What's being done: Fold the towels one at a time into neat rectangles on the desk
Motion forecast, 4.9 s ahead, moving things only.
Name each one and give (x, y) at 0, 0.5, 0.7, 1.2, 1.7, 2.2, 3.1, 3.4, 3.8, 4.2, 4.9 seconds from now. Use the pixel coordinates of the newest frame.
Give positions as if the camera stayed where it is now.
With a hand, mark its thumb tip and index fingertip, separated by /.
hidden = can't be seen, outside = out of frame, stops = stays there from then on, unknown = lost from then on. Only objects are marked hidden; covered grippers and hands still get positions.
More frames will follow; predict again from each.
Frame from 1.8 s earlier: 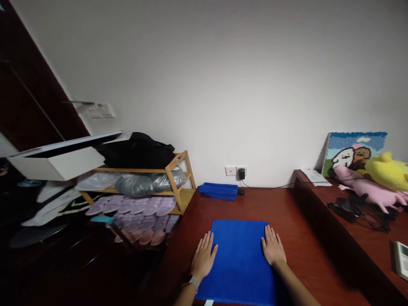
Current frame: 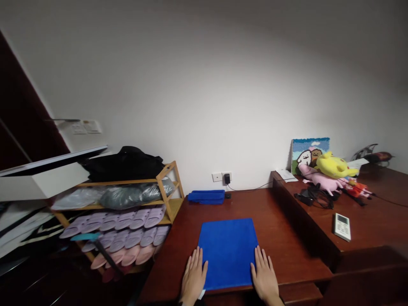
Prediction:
left hand: (208, 263)/(203, 249) (237, 267)/(233, 251) (213, 271)/(207, 255) (210, 275)/(204, 258) (210, 269)/(207, 252) (245, 251)/(246, 238) (209, 251)/(206, 238) (209, 251)/(206, 239) (234, 243)/(234, 231) (220, 238)/(217, 229) (208, 241)/(204, 231)
right hand: (252, 264)/(255, 249) (252, 262)/(255, 248) (253, 263)/(256, 249) (251, 250)/(254, 239) (251, 248)/(252, 237) (251, 249)/(253, 238) (247, 237)/(251, 228) (247, 237)/(251, 228) (247, 236)/(249, 227) (247, 238)/(250, 229) (244, 227)/(247, 220)

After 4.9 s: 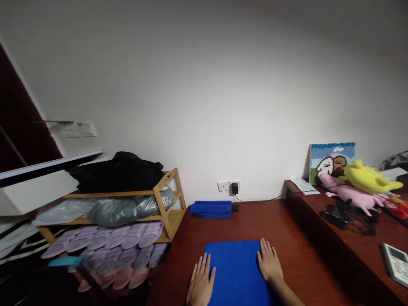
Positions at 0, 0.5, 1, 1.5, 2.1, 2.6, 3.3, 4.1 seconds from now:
left hand: (214, 267)/(209, 252) (216, 256)/(213, 248) (242, 251)/(238, 239) (218, 250)/(213, 239) (234, 248)/(230, 234) (223, 268)/(215, 253) (217, 267)/(209, 254) (219, 292)/(210, 273)
right hand: (257, 250)/(261, 239) (258, 251)/(262, 239) (258, 252)/(261, 240) (258, 252)/(261, 240) (258, 251)/(260, 240) (258, 251)/(261, 240) (264, 284)/(267, 267) (265, 284)/(268, 266)

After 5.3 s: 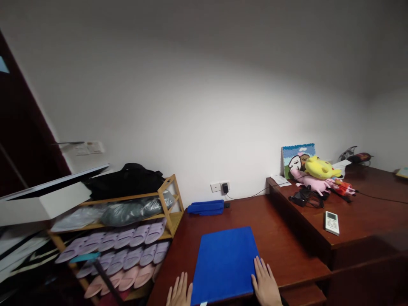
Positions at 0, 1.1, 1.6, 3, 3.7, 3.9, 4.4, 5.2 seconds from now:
left hand: (189, 290)/(186, 275) (191, 288)/(187, 274) (190, 288)/(187, 275) (211, 289)/(202, 272) (254, 268)/(250, 252) (238, 267)/(232, 254) (212, 270)/(204, 258) (215, 263)/(210, 250)
right hand: (251, 274)/(253, 259) (253, 266)/(256, 253) (254, 269)/(255, 255) (254, 269)/(255, 255) (255, 267)/(254, 254) (255, 267)/(255, 254) (251, 260)/(252, 248) (248, 250)/(250, 240)

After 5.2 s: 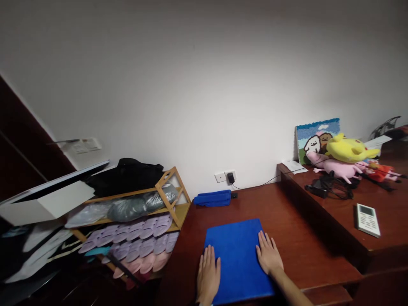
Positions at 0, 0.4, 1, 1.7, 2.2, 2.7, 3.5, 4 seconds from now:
left hand: (221, 257)/(216, 243) (253, 249)/(251, 235) (217, 248)/(210, 238) (216, 248)/(210, 238) (249, 236)/(246, 225) (224, 230)/(220, 222) (219, 230)/(215, 222) (227, 225)/(224, 215)
right hand: (257, 244)/(259, 232) (258, 247)/(260, 234) (257, 243)/(259, 232) (253, 231)/(256, 221) (254, 235)/(256, 224) (253, 233)/(256, 223) (252, 228)/(255, 219) (252, 227)/(255, 218)

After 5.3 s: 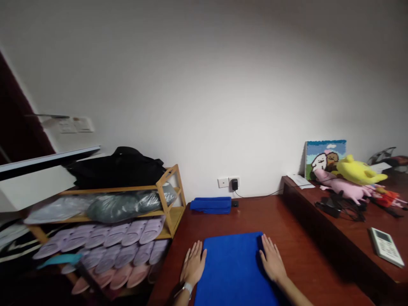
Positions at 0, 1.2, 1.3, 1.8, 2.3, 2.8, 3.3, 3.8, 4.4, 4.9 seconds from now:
left hand: (206, 249)/(202, 240) (225, 278)/(217, 260) (220, 280)/(212, 262) (221, 280)/(213, 262) (230, 275)/(223, 258) (235, 290)/(229, 269) (202, 290)/(198, 272) (201, 292)/(197, 273) (264, 276)/(256, 258) (214, 277)/(204, 261)
right hand: (261, 249)/(263, 236) (262, 260)/(265, 245) (263, 260)/(265, 245) (267, 280)/(270, 262) (268, 280)/(270, 262) (268, 281)/(270, 262) (265, 279)/(266, 261) stops

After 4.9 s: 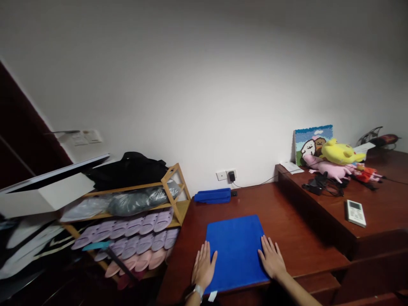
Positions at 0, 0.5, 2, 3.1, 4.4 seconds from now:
left hand: (216, 252)/(207, 242) (216, 253)/(209, 242) (219, 240)/(212, 232) (251, 225)/(249, 216) (222, 229)/(221, 221)
right hand: (259, 249)/(262, 237) (254, 233)/(257, 223) (253, 228)/(254, 219) stops

